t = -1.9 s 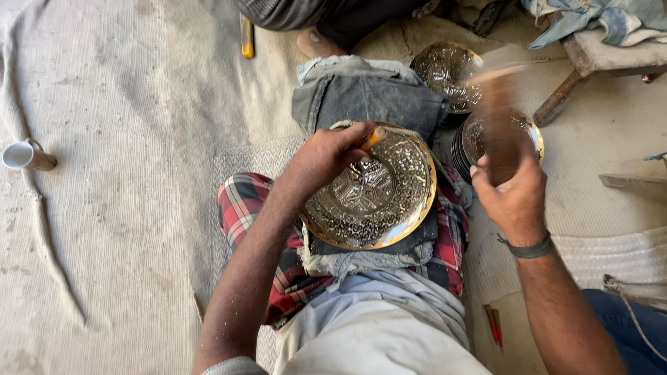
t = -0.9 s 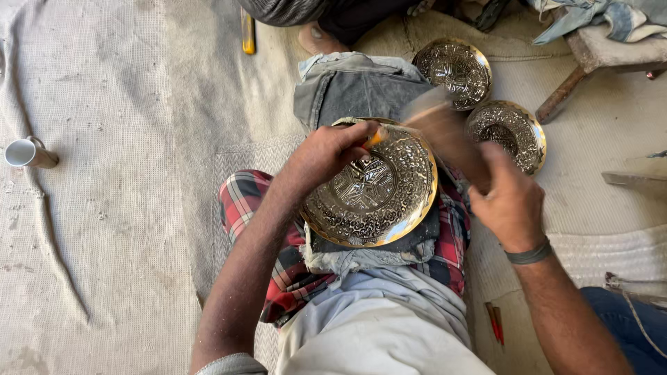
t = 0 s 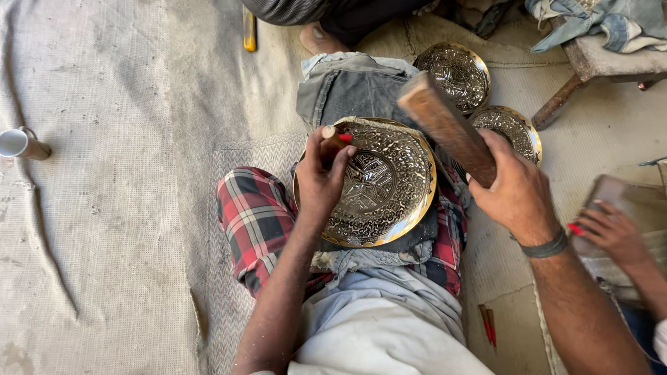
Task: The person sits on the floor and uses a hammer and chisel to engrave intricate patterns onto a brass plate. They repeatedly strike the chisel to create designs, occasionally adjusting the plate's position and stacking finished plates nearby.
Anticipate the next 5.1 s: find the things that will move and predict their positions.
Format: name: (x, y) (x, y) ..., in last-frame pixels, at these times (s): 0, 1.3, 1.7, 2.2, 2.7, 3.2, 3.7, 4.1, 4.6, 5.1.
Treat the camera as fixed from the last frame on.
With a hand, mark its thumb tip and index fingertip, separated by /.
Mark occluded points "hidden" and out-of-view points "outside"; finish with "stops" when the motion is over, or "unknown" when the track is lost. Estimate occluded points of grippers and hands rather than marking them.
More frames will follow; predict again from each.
wooden bar mallet: (455, 135) (457, 149) (458, 148) (452, 120) (470, 98) (476, 93) (454, 137) (449, 121) (450, 131) (460, 133)
orange and red handled chisel: (332, 141) (381, 139) (381, 141) (354, 133) (361, 133) (366, 130) (364, 135) stops
left hand: (350, 149)/(331, 128) (378, 155)/(387, 127) (377, 154)/(389, 129) (361, 151)/(348, 119) (366, 152)/(362, 120) (369, 152)/(363, 120) (370, 150)/(362, 117) (371, 155)/(367, 121) stops
right hand: (467, 175)/(482, 126) (469, 185)/(487, 143) (483, 183)/(490, 144) (479, 154)/(483, 105) (477, 155)/(493, 98) (484, 148)/(500, 95) (483, 169)/(478, 115) (478, 163)/(481, 110) (486, 169)/(482, 121) (475, 169)/(488, 116)

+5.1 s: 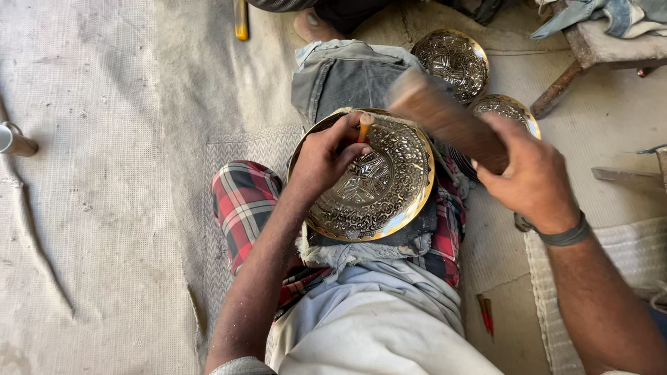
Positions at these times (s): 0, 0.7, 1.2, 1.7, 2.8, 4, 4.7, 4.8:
wooden bar mallet: (456, 127) (458, 130) (432, 106) (396, 85) (423, 112) (424, 129) (413, 126) (429, 137)
orange and red handled chisel: (363, 130) (313, 129) (322, 132) (322, 129) (319, 146) hidden hidden hidden
left hand: (367, 150)/(363, 116) (332, 135)/(315, 113) (332, 142)/(319, 117) (335, 143)/(318, 120) (333, 147)/(318, 130) (339, 153)/(326, 144) (342, 158)/(334, 152) (343, 158)/(336, 154)
right hand: (472, 164)/(486, 110) (469, 172)/(485, 124) (458, 137)/(456, 78) (438, 126)/(423, 55) (430, 110)/(387, 75) (437, 124)/(390, 92) (423, 144)/(399, 95) (448, 133)/(403, 99)

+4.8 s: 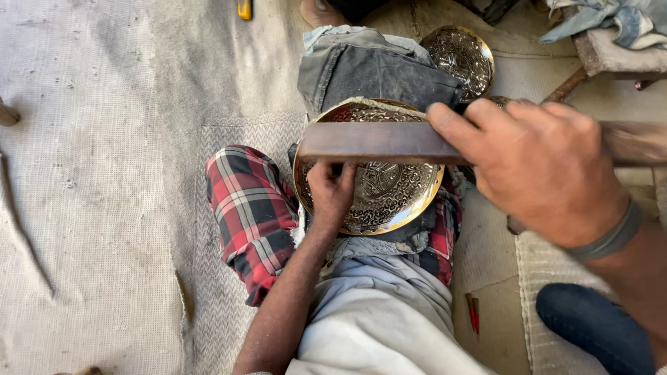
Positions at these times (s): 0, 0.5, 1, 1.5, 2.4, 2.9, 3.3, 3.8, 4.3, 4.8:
wooden bar mallet: (459, 144) (538, 163) (488, 195) (464, 189) (482, 171) (507, 153) (471, 188) (468, 187) (511, 162) (487, 177)
orange and red handled chisel: hidden (220, 192) (349, 181) (389, 159) (391, 160) (391, 160) (388, 167) (390, 168) (388, 165) (388, 171)
left hand: (354, 154)/(347, 150) (244, 201)/(222, 184) (359, 195)/(345, 167) (399, 171)/(395, 145) (392, 177)/(391, 150) (391, 177)/(391, 152) (393, 179)/(392, 156) (392, 181)/(392, 156) (387, 186)/(385, 163) (386, 183)/(391, 159)
right hand: (478, 141)/(437, 102) (479, 201)/(507, 175) (443, 225)/(470, 212) (481, 218)/(497, 179) (502, 213)/(514, 162) (499, 203)/(530, 154) (492, 223)/(496, 171) (492, 222)/(500, 174) (488, 215)/(510, 167) (485, 221)/(509, 170)

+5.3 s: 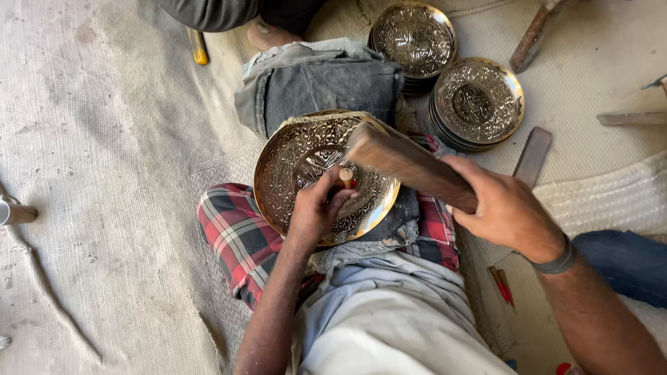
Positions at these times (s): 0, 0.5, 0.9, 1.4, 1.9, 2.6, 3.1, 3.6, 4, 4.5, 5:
wooden bar mallet: (422, 172) (434, 187) (437, 162) (414, 186) (422, 171) (430, 182) (412, 191) (414, 155) (406, 126) (473, 134) (448, 187)
orange and red handled chisel: (348, 180) (348, 183) (349, 182) (348, 187) (348, 184) (348, 189) (346, 191) (307, 171) (334, 181) (348, 179) (349, 181)
left hand: (352, 187)/(346, 161) (351, 192)/(345, 173) (351, 193)/(346, 166) (351, 198)/(347, 171) (350, 203)/(349, 179) (349, 205)/(350, 177) (348, 206)/(349, 184) (313, 184)/(306, 166) (345, 197)/(329, 168) (352, 194)/(342, 165) (351, 195)/(345, 169)
right hand: (450, 207)/(445, 155) (458, 212)/(442, 162) (449, 207)/(456, 155) (451, 219)/(444, 170) (448, 221)/(450, 177) (443, 220)/(452, 175) (442, 231)/(444, 182) (400, 198)/(422, 152) (402, 171)/(415, 119) (448, 189)/(460, 151) (475, 210)/(457, 165)

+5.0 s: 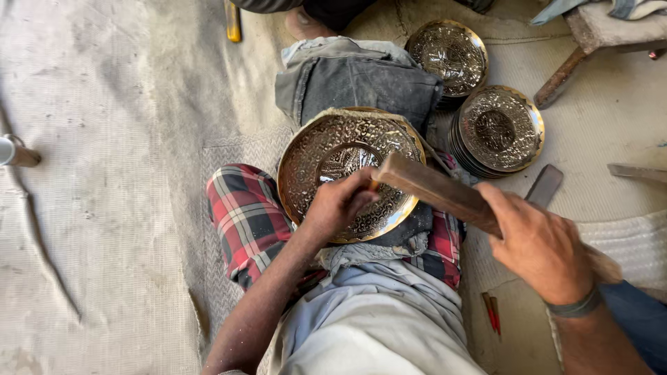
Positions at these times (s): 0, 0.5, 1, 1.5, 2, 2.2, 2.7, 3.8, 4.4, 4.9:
wooden bar mallet: (469, 206) (484, 170) (499, 185) (466, 203) (444, 205) (437, 207) (501, 205) (456, 207) (462, 141) (481, 159)
orange and red handled chisel: (373, 184) (374, 181) (373, 185) (373, 191) (372, 193) (374, 191) (372, 191) (357, 171) (369, 183) (379, 184)
left hand: (374, 198)/(372, 172) (373, 204)/(372, 175) (373, 204)/(374, 176) (373, 204)/(377, 173) (372, 207)/(377, 182) (371, 211)/(380, 182) (368, 212)/(379, 183) (357, 189)/(365, 168) (373, 203)/(370, 170) (381, 202)/(380, 177)
right hand: (491, 233)/(483, 186) (476, 227)/(490, 187) (465, 232)/(482, 206) (462, 242)/(472, 203) (456, 246)/(470, 206) (459, 250)/(468, 212) (456, 241)/(473, 209) (432, 242)/(453, 213) (429, 181)/(451, 143) (470, 215)/(481, 176)

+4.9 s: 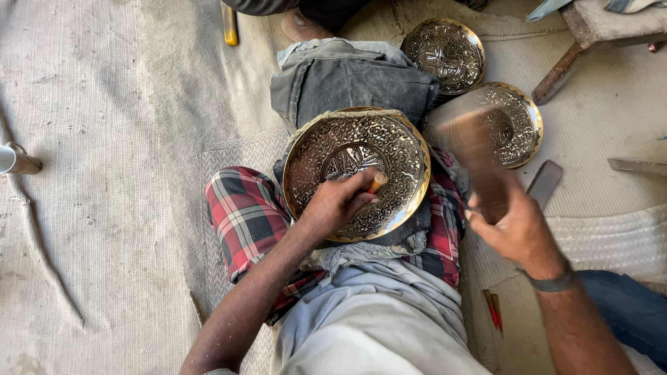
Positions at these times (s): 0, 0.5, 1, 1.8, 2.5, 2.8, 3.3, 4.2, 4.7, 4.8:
wooden bar mallet: (476, 158) (455, 197) (450, 191) (489, 203) (429, 209) (425, 212) (484, 205) (454, 191) (450, 109) (473, 137)
orange and red handled chisel: (375, 184) (377, 186) (375, 187) (374, 191) (372, 196) (369, 197) (368, 193) (352, 169) (356, 183) (376, 179)
left hand: (378, 202)/(377, 177) (377, 203)/(382, 177) (375, 208)/(378, 183) (370, 211)/(380, 181) (366, 209)/(381, 180) (363, 208)/(380, 183) (361, 210)/(377, 186) (348, 187)/(355, 164) (363, 199)/(356, 169) (376, 198)/(374, 167)
right hand: (466, 215)/(477, 176) (479, 240)/(487, 195) (467, 240)/(478, 205) (448, 238)/(458, 227) (447, 246)/(457, 213) (445, 247)/(457, 209) (445, 241)/(459, 230) (419, 225)/(444, 197) (426, 163)/(450, 123) (434, 179)/(456, 151)

